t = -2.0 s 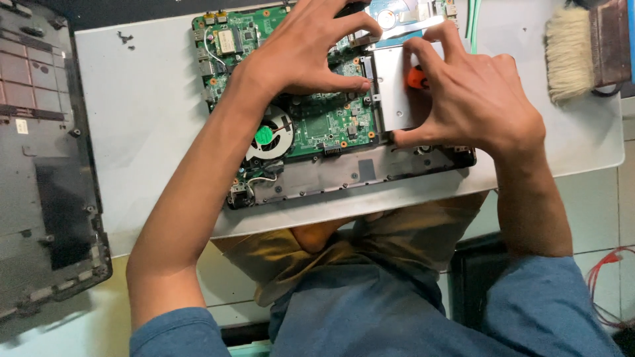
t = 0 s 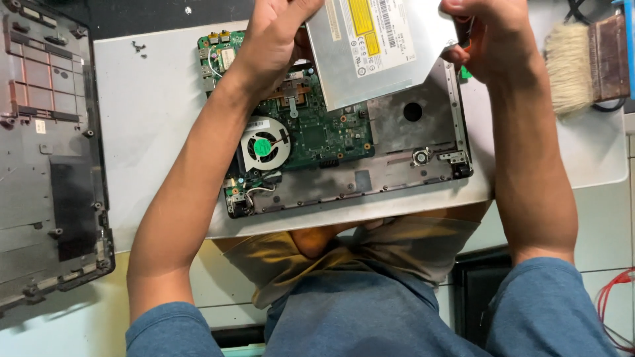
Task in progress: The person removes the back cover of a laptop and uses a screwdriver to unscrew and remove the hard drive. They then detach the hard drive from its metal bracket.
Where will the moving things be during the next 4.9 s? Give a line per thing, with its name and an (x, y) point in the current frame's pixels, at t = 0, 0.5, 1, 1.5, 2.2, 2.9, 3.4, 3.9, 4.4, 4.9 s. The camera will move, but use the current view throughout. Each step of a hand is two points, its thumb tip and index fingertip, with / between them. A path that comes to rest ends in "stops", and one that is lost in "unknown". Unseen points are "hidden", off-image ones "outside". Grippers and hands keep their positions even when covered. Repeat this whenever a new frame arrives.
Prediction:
silver laptop drive with yellow label: (377, 40) (375, 42) (366, 41) (383, 33) (391, 30) (389, 19) (385, 26) (379, 29) (377, 30) (340, 27)
orange and black screwdriver: (462, 25) (459, 23) (454, 11) outside outside outside outside outside outside (520, 7)
left hand: outside outside outside (340, 44)/outside (338, 50)/outside (351, 77)/(371, 9) (339, 45)/outside (328, 20)/(319, 19) (310, 8)/(300, 6) (324, 18)/outside
right hand: (445, 5)/(456, 13) (450, 8)/(459, 21) (441, 21)/(439, 1) outside outside/(467, 6) outside outside/(470, 1) outside/(472, 14) outside/(475, 11) outside

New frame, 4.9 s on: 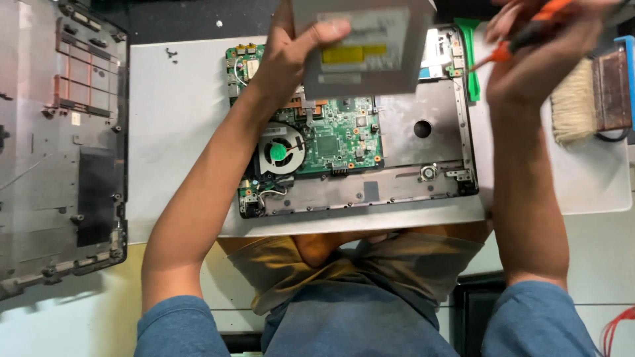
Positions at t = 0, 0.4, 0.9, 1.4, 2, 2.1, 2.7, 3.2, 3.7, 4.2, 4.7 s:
silver laptop drive with yellow label: (359, 45) (350, 42) (349, 58) (346, 62) (350, 70) (350, 71) (351, 72) (357, 88) (358, 81) stops
orange and black screwdriver: (526, 36) (488, 11) (421, 70) (415, 78) (416, 78) (416, 78) (416, 78) (420, 73) (410, 61) (440, 66) (434, 73)
left hand: (345, 35)/(336, 8) (330, 25)/(329, 29) (343, 80)/(359, 19) (339, 91)/(361, 34) (349, 105)/(362, 38) (348, 104)/(359, 32) (343, 103)/(365, 36) (348, 126)/(366, 50) (351, 121)/(367, 44) (360, 117)/(371, 44) (363, 121)/(370, 51)
right hand: outside/(530, 16) (499, 11)/(488, 1) (422, 70)/(416, 58) (417, 79)/(413, 67) (417, 80)/(413, 67) (418, 80)/(414, 66) (418, 79)/(413, 66) (422, 68)/(403, 77) (411, 64)/(412, 42) (431, 62)/(462, 47) (453, 65)/(456, 61)

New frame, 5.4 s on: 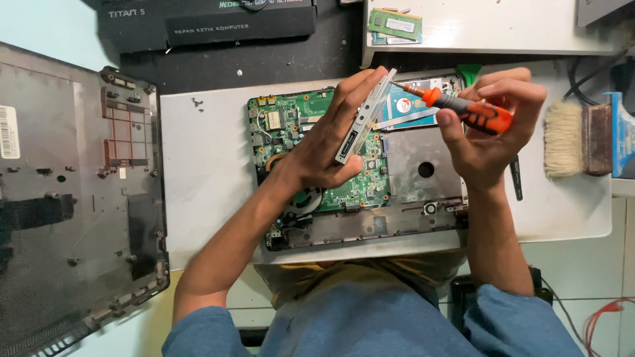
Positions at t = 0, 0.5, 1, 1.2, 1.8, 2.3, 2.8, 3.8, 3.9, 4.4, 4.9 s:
silver laptop drive with yellow label: (367, 116) (369, 115) (370, 111) (371, 112) (370, 112) (361, 102) (351, 96) (351, 87) (348, 83) (327, 63) (323, 57)
orange and black screwdriver: (453, 105) (447, 104) (448, 99) (452, 94) (449, 96) (469, 97) (457, 148) (486, 150) (494, 150) (470, 84) (366, 122)
left hand: (367, 156)/(377, 80) (364, 157)/(376, 77) (365, 155)/(379, 73) (366, 154)/(378, 72) (365, 153)/(379, 69) (351, 135)/(362, 47) (320, 91)/(321, 98) (306, 60)/(304, 69) (305, 59)/(299, 68) (270, 45)/(284, 53) (271, 39)/(284, 48)
right hand: (451, 105)/(486, 92) (464, 108)/(472, 97) (475, 98)/(469, 89) (459, 99)/(483, 81) (441, 99)/(466, 87) (476, 100)/(470, 78) (459, 154)/(440, 127) (472, 151)/(463, 135) (482, 151)/(472, 135) (457, 87)/(469, 64) (354, 122)/(357, 118)

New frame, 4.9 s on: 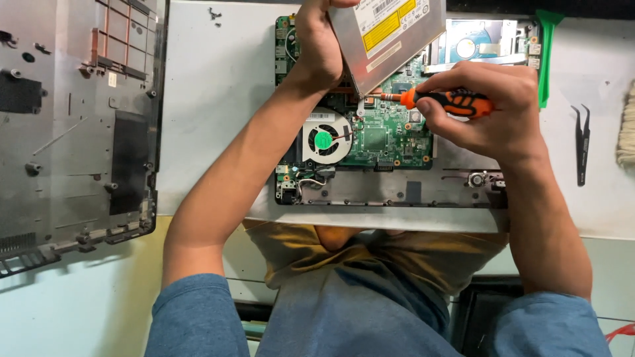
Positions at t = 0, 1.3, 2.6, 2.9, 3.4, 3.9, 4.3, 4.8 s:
silver laptop drive with yellow label: (387, 26) (384, 22) (383, 14) (387, 17) (383, 16) (382, 13) outside outside
orange and black screwdriver: (432, 100) (419, 105) (433, 79) (434, 82) (431, 85) (427, 79) (426, 76) (417, 77)
left hand: outside/(346, 11) (353, 1)/(356, 13) outside/(353, 3) outside/(353, 7) outside/(350, 3) outside outside outside
right hand: (418, 98)/(422, 94) (400, 104)/(424, 83) (426, 81)/(451, 62) (419, 81)/(449, 63) (426, 103)/(448, 64) (422, 89)/(447, 61) (423, 87)/(441, 65) (415, 91)/(432, 60)

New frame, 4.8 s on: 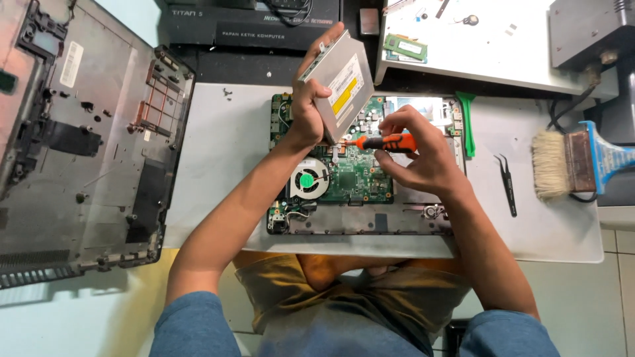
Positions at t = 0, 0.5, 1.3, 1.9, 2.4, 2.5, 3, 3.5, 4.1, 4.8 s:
silver laptop drive with yellow label: (340, 87) (339, 89) (347, 90) (349, 91) (352, 92) (351, 93) (353, 94) (343, 85) (352, 83) (345, 77)
orange and black screwdriver: (376, 143) (377, 150) (482, 156) (485, 164) (486, 155) (481, 159) (495, 153) (406, 82) (374, 117) (390, 127)
left hand: (327, 85)/(343, 26) (321, 82)/(323, 46) (311, 71)/(310, 83) (314, 72)/(317, 83) (319, 73)/(320, 85) (320, 74)/(321, 85) (322, 74)/(326, 85) (293, 57)/(331, 54) (325, 70)/(351, 40) (344, 86)/(349, 36)
right hand: (376, 153)/(386, 131) (371, 151)/(384, 128) (476, 156)/(478, 143) (481, 165)/(455, 142) (467, 149)/(470, 144) (462, 149)/(465, 147) (481, 156)/(474, 138) (407, 87)/(392, 60) (357, 115)/(360, 104) (365, 123)/(369, 116)

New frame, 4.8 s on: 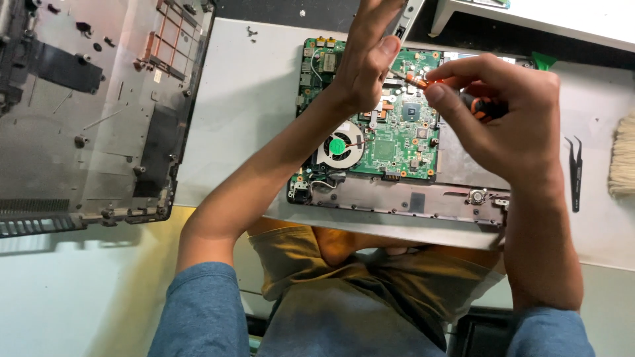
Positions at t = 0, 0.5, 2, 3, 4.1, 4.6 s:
orange and black screwdriver: (454, 95) (431, 87) (475, 70) (484, 67) (482, 63) (477, 65)
left hand: (398, 41)/outside (400, 42)/outside (391, 30)/outside (399, 36)/outside (383, 29)/outside (374, 36)/outside
right hand: (425, 87)/(430, 79) (408, 96)/(432, 80) (496, 61)/(508, 54) (537, 55)/(517, 49) (502, 66)/(516, 42) (513, 51)/(505, 52)

